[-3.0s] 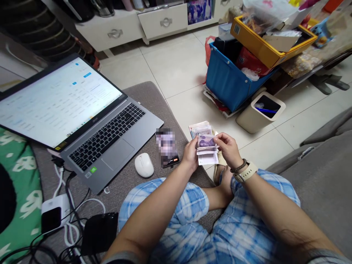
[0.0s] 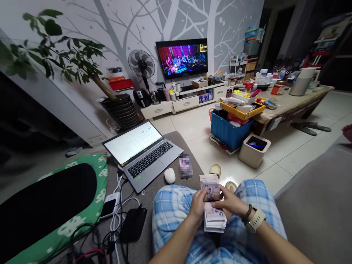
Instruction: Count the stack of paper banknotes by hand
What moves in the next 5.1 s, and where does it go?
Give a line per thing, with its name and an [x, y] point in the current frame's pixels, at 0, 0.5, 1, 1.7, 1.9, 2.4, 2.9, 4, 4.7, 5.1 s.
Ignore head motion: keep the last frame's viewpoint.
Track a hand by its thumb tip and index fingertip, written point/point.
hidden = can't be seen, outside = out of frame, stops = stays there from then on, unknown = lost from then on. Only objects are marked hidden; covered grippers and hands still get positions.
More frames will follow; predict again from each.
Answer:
stack of paper banknotes: [212, 203] [213, 259] outside hidden hidden hidden hidden hidden hidden hidden
left hand: [208, 186]/[212, 188] [209, 242]/[213, 236] outside unknown
right hand: [212, 206]/[209, 187] [206, 253]/[206, 221] outside unknown

